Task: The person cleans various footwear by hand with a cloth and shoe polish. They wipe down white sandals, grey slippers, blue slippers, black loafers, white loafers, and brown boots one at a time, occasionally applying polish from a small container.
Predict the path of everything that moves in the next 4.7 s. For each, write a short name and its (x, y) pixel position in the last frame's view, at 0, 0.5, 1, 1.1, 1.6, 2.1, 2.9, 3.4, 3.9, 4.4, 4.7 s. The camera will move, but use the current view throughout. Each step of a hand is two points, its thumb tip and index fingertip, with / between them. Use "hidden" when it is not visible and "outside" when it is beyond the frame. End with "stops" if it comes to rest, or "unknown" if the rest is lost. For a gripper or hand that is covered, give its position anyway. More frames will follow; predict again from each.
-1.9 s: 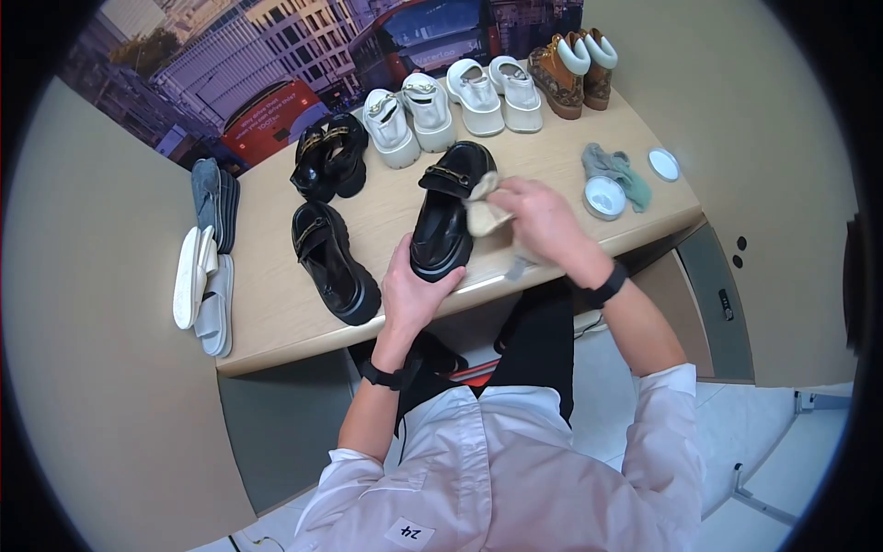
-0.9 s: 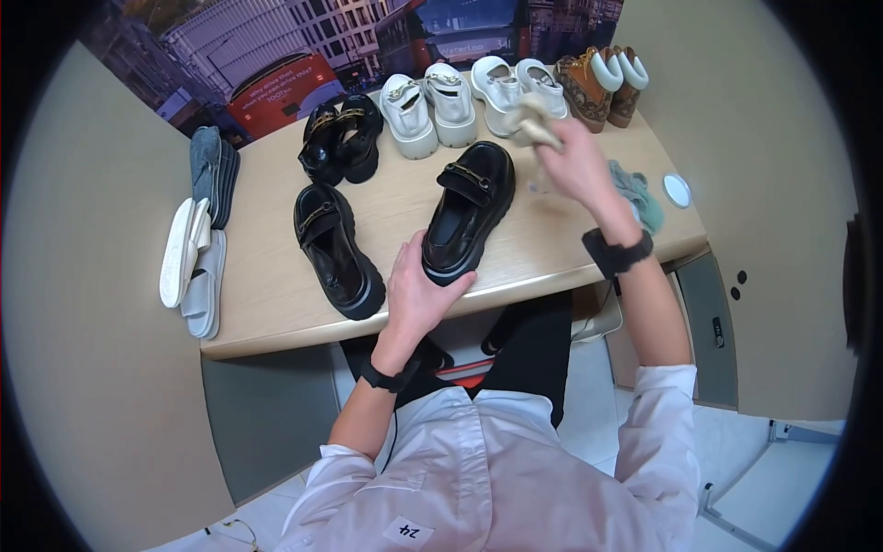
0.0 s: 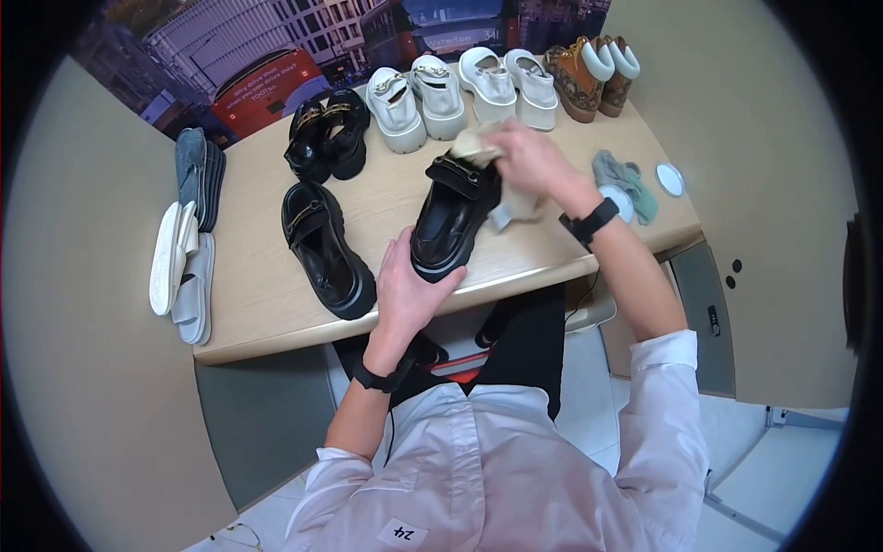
black loafer with gold buckle: (454, 210) (455, 205) (456, 206) (459, 205) (450, 200) (449, 208) (449, 207) (451, 210) (450, 210) (439, 210) (431, 213)
beige cloth: (499, 172) (505, 174) (536, 212) (552, 171) (489, 234) (496, 235) (588, 273) (546, 288) (587, 172) (524, 194) (500, 203)
left hand: (458, 272)/(410, 229) (460, 272)/(412, 230) (463, 273)/(417, 230) (464, 274)/(416, 231) (463, 269)/(416, 231) (439, 259)/(403, 232) (443, 258)/(403, 232) (445, 263)/(406, 237) (448, 264)/(409, 238) (449, 272)/(398, 238) (371, 339)/(354, 326)
right hand: (503, 156)/(488, 139) (505, 167)/(506, 164) (535, 191)/(530, 187) (553, 149)/(552, 147) (481, 244)/(481, 239) (491, 239)/(495, 231) (590, 240)/(582, 225) (534, 272)/(534, 251) (584, 169)/(589, 161) (546, 187)/(574, 152) (470, 260)/(528, 188)

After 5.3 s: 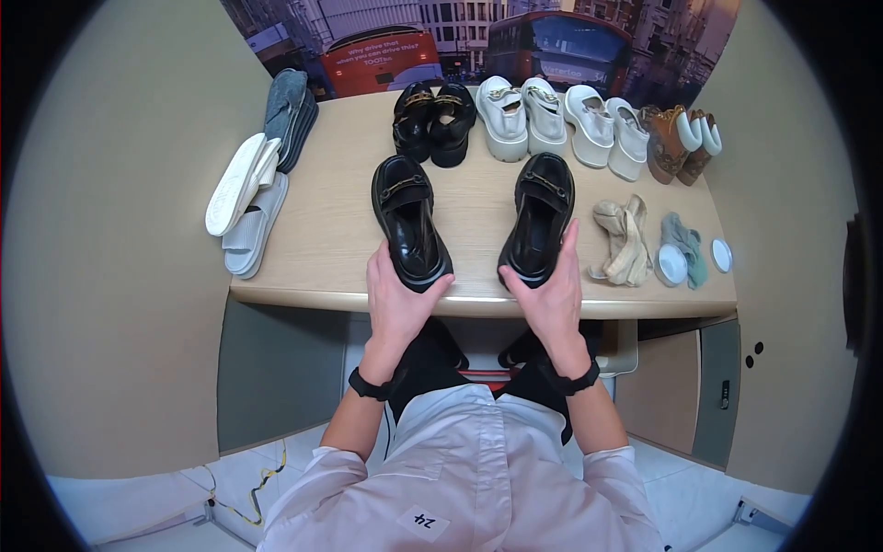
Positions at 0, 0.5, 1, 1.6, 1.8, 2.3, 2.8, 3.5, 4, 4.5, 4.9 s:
black loafer with gold buckle: (539, 219) (562, 218) (566, 215) stops
black loafer with gold buckle: (410, 221) (422, 237) (418, 226) (411, 221) stops
beige cloth: (621, 240) (621, 240) (621, 240) (649, 226) (646, 221) (663, 183) (645, 200) stops
small round polish container: (671, 264) (671, 264) (671, 264) (671, 264) (671, 264) (671, 264) (671, 264) (671, 264) (672, 264) (657, 278) (542, 309)
left hand: (447, 279)/(385, 240) (403, 307)/(379, 249) (397, 280)/(363, 236) (375, 267)/(352, 225) (376, 266)/(353, 225) unknown
right hand: (508, 272)/(578, 219) (589, 272)/(635, 216) (590, 262)/(634, 212) (639, 263)/(652, 223) (639, 261)/(648, 224) (671, 198)/(675, 186) (684, 203)/(701, 191) (623, 246)/(647, 185) (662, 279)/(699, 242) (644, 297)/(691, 241) (546, 342)/(571, 248)

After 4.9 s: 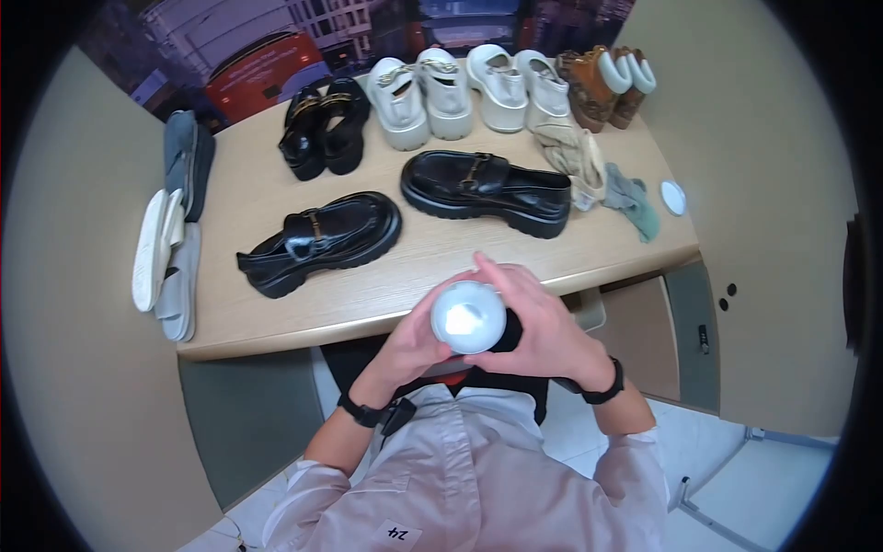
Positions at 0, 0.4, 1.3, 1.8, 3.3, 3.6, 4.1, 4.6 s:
grey-green cloth: (631, 199) (631, 199) (626, 276) (540, 305) (545, 322) (591, 301) (660, 312) (658, 319)
small round polish container: (468, 317) (431, 323) (450, 330) (440, 328) (412, 316) (464, 309) (601, 251) (625, 232)
left hand: (455, 350)/(460, 273) (385, 319)/(444, 294) (413, 323)/(460, 298) (403, 325)/(452, 297) (411, 349)/(400, 274) (471, 342)/(450, 276) (610, 280)/(591, 223) (625, 263)/(602, 211)
right hand: (475, 360)/(477, 255) (636, 194)/(659, 172) (653, 258)/(613, 236) (535, 320)/(543, 288) (549, 335)/(517, 309) (611, 279)/(576, 261) (684, 292)/(666, 276) (677, 304)/(664, 284)

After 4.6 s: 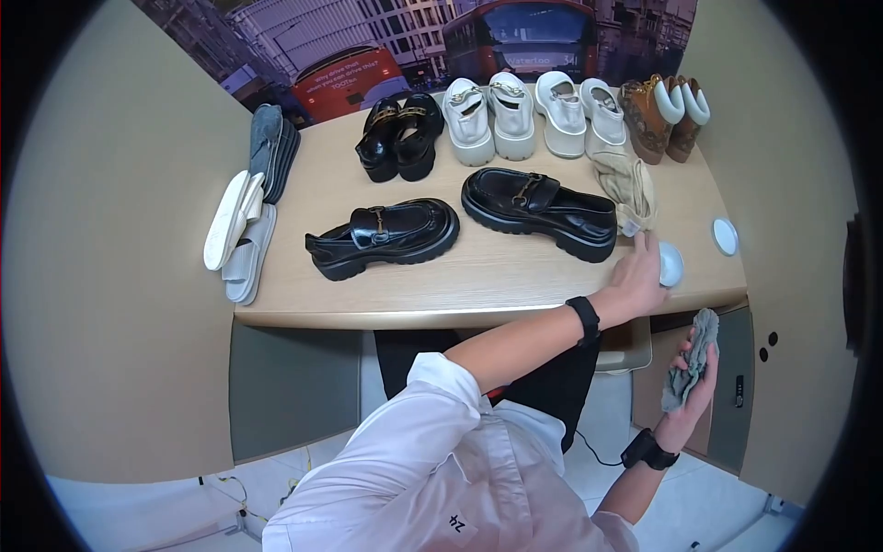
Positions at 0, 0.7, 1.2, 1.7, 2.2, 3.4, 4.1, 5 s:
grey-green cloth: (691, 359) (487, 263) (444, 208) (445, 238) (502, 250) (417, 233) (432, 176) (405, 255)
left hand: (666, 296)/(648, 241) (338, 279)/(303, 237) (348, 275)/(330, 238) (347, 276)/(332, 237) (349, 278)/(332, 238) (365, 289)/(329, 262) (366, 287)/(329, 266) (377, 296)/(337, 274)
right hand: (712, 344)/(703, 323) (477, 266)/(477, 231) (446, 223)/(439, 194) (453, 266)/(442, 222) (493, 242)/(491, 219) (406, 237)/(423, 227) (428, 171)/(435, 150) (400, 252)/(416, 243)

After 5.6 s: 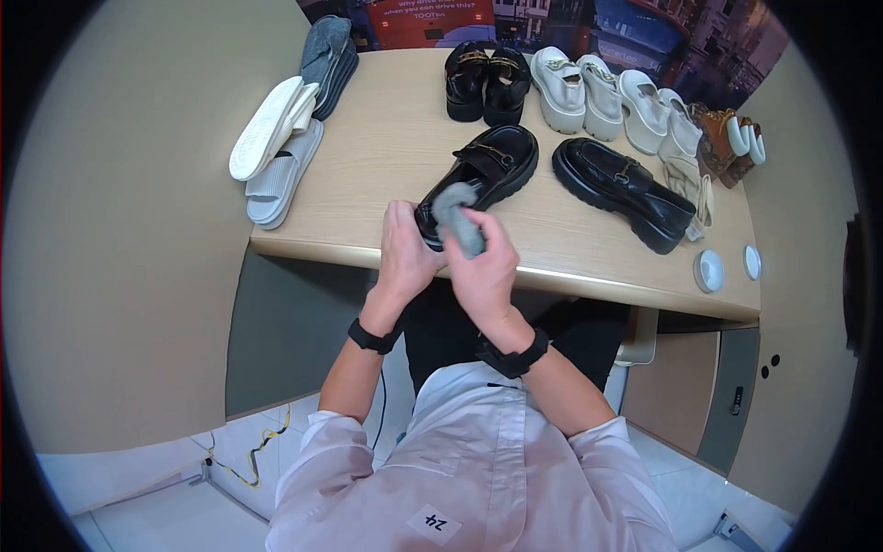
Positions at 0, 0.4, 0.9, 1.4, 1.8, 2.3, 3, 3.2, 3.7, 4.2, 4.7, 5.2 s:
black loafer with gold buckle: (476, 179) (518, 145) (459, 204) (451, 202) (457, 197) (458, 186) (462, 185) (463, 182) (465, 181) (457, 183) stops
grey-green cloth: (459, 218) (449, 179) (579, 163) (532, 221) (572, 217) (475, 253) (493, 193) (493, 194) (504, 157) (496, 122) (484, 135) (502, 129)
left hand: (452, 237)/(421, 213) (455, 251)/(430, 208) (398, 244)/(387, 186) (401, 194)/(387, 170) (447, 265)/(406, 217) (478, 254)/(422, 210) (482, 262)/(420, 200) (485, 258)/(416, 200) (483, 249)/(424, 192) (467, 254)/(406, 185) (467, 257)/(398, 187) (462, 255)/(395, 187)
right hand: (447, 234)/(464, 215) (451, 171)/(460, 153) (577, 149)/(583, 133) (527, 210)/(528, 192) (564, 220)/(576, 197) (484, 265)/(481, 233) (495, 207)/(502, 182) (492, 208)/(502, 184) (502, 164)/(513, 148) (496, 124)/(505, 108) (477, 141)/(503, 124) (506, 130)/(517, 109)

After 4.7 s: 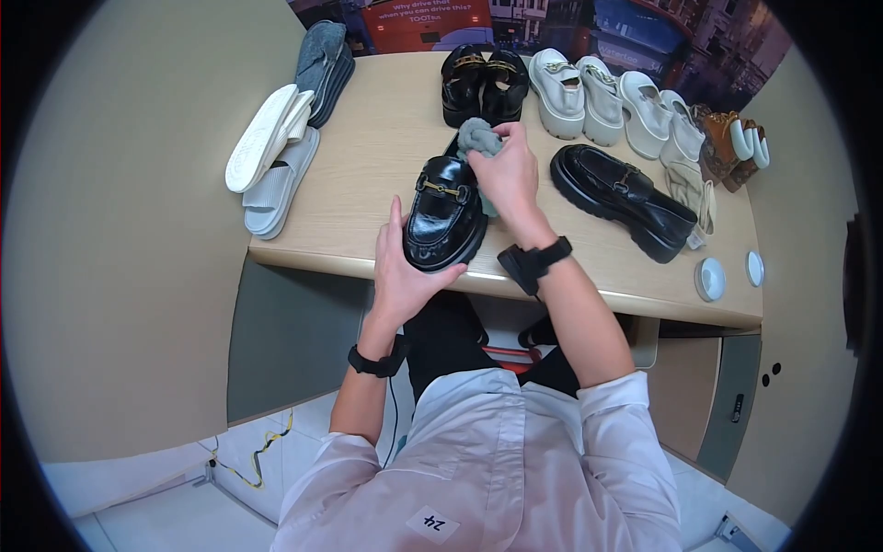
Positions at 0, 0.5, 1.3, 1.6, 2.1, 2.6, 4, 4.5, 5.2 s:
black loafer with gold buckle: (448, 200) (448, 197) (450, 200) (448, 200) (443, 203) (442, 190) (436, 192) (431, 205) (439, 185)
grey-green cloth: (479, 144) (498, 138) (515, 126) (497, 131) (529, 167) (418, 217) (423, 237) (450, 136) (420, 219)
left hand: (461, 269)/(392, 199) (457, 268)/(389, 199) (449, 271)/(386, 201) (449, 269)/(383, 203) (456, 274)/(379, 209) (451, 272)/(391, 219) (443, 272)/(395, 219) (450, 269)/(395, 218) (449, 271)/(404, 221)
right hand: (472, 151)/(499, 132) (502, 139)/(513, 117) (515, 118)/(515, 107) (496, 130)/(495, 115) (528, 167)/(531, 138) (432, 236)/(426, 219) (420, 245)/(434, 236) (450, 142)/(441, 116) (414, 206)/(405, 183)

